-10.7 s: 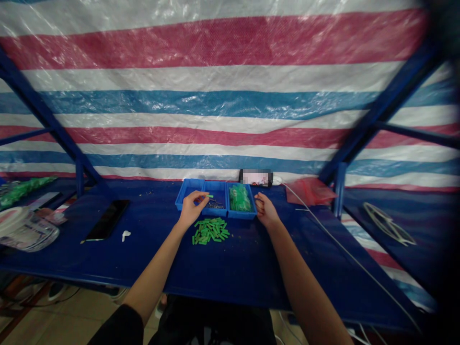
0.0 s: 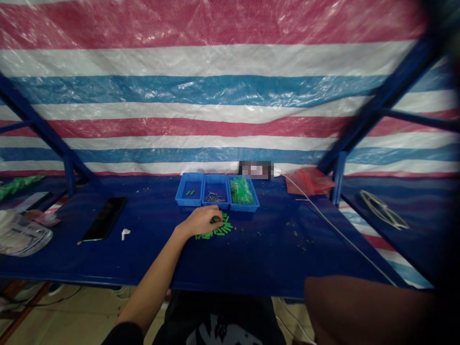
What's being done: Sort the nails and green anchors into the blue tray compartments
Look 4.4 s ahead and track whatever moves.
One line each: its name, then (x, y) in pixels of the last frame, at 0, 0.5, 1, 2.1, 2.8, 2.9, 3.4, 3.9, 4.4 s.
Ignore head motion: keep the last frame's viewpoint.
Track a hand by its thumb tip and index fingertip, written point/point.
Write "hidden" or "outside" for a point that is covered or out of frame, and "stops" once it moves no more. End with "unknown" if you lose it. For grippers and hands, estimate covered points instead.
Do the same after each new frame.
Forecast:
green plastic anchor: hidden (209, 194) (201, 188) hidden hidden hidden hidden hidden hidden
left hand: (222, 223)/(222, 222) (207, 195)/(207, 193) (199, 190)/(199, 188) (195, 191)/(195, 188) (227, 225)/(227, 225) (227, 225)/(227, 225) (226, 223)/(224, 224) (225, 223)/(224, 223) (227, 218)/(227, 219)

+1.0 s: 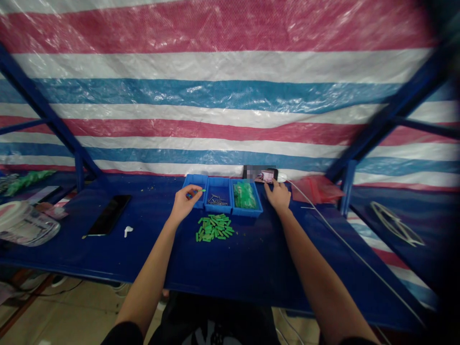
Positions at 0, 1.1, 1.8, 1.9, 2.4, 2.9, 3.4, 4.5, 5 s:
green plastic anchor: hidden hidden hidden hidden hidden hidden (231, 222) (209, 193) hidden
left hand: (201, 192)/(202, 190) (197, 193)/(198, 191) (228, 229)/(228, 229) (228, 229)/(228, 229) (227, 227)/(226, 228) (227, 227)/(225, 227) (229, 222)/(228, 223) (206, 194)/(206, 194) (212, 203)/(213, 200)
right hand: (266, 184)/(272, 179) (269, 189)/(267, 190) stops

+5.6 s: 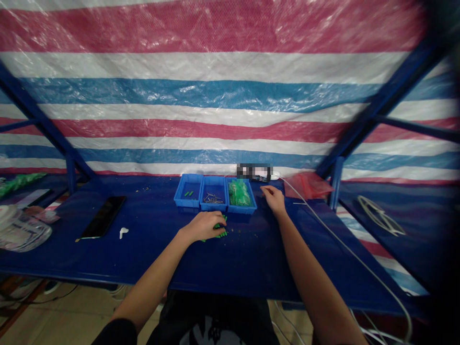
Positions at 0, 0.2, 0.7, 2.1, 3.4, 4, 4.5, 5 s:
left hand: (225, 230)/(226, 227) (224, 234)/(224, 228) (224, 230)/(224, 227) (210, 197)/(209, 195) (214, 229)/(215, 223) (209, 242)/(213, 231) (215, 228)/(216, 224) (216, 211)/(218, 209)

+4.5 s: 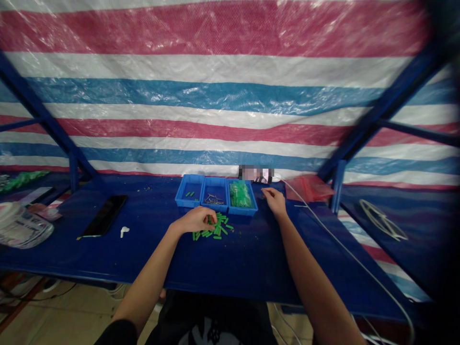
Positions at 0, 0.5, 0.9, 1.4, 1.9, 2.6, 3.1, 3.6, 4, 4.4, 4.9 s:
green plastic anchor: hidden (219, 212) (217, 199) (217, 199) (198, 190) hidden hidden hidden hidden hidden hidden
green plastic anchor: hidden hidden hidden hidden hidden hidden hidden hidden (223, 203) (214, 194) (202, 189)
left hand: (215, 229)/(216, 225) (217, 212)/(219, 210) (215, 203)/(214, 200) (214, 200)/(214, 199) (196, 192)/(197, 191) (227, 219)/(228, 218) (228, 225)/(228, 224) (228, 225)/(229, 224) (219, 205)/(220, 205) (210, 195)/(211, 194) (199, 190)/(199, 189)

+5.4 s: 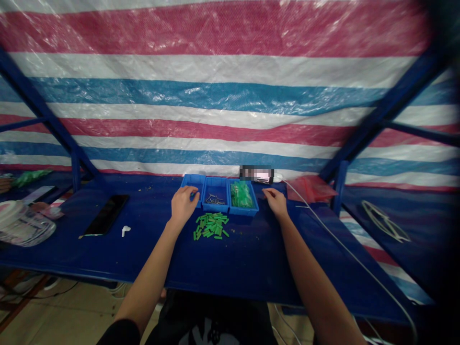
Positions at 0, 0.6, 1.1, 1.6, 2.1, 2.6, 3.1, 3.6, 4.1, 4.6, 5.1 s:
green plastic anchor: hidden hidden hidden (224, 219) (219, 196) (218, 195) (198, 188) hidden hidden hidden hidden
left hand: (198, 194)/(200, 192) (218, 225)/(221, 223) (217, 224)/(220, 226) (220, 220)/(223, 219) (216, 199)/(216, 197) (215, 197)/(216, 195) (196, 190)/(196, 187) (220, 212)/(223, 207) (224, 235)/(227, 233) (225, 234)/(228, 232) (225, 224)/(227, 223)

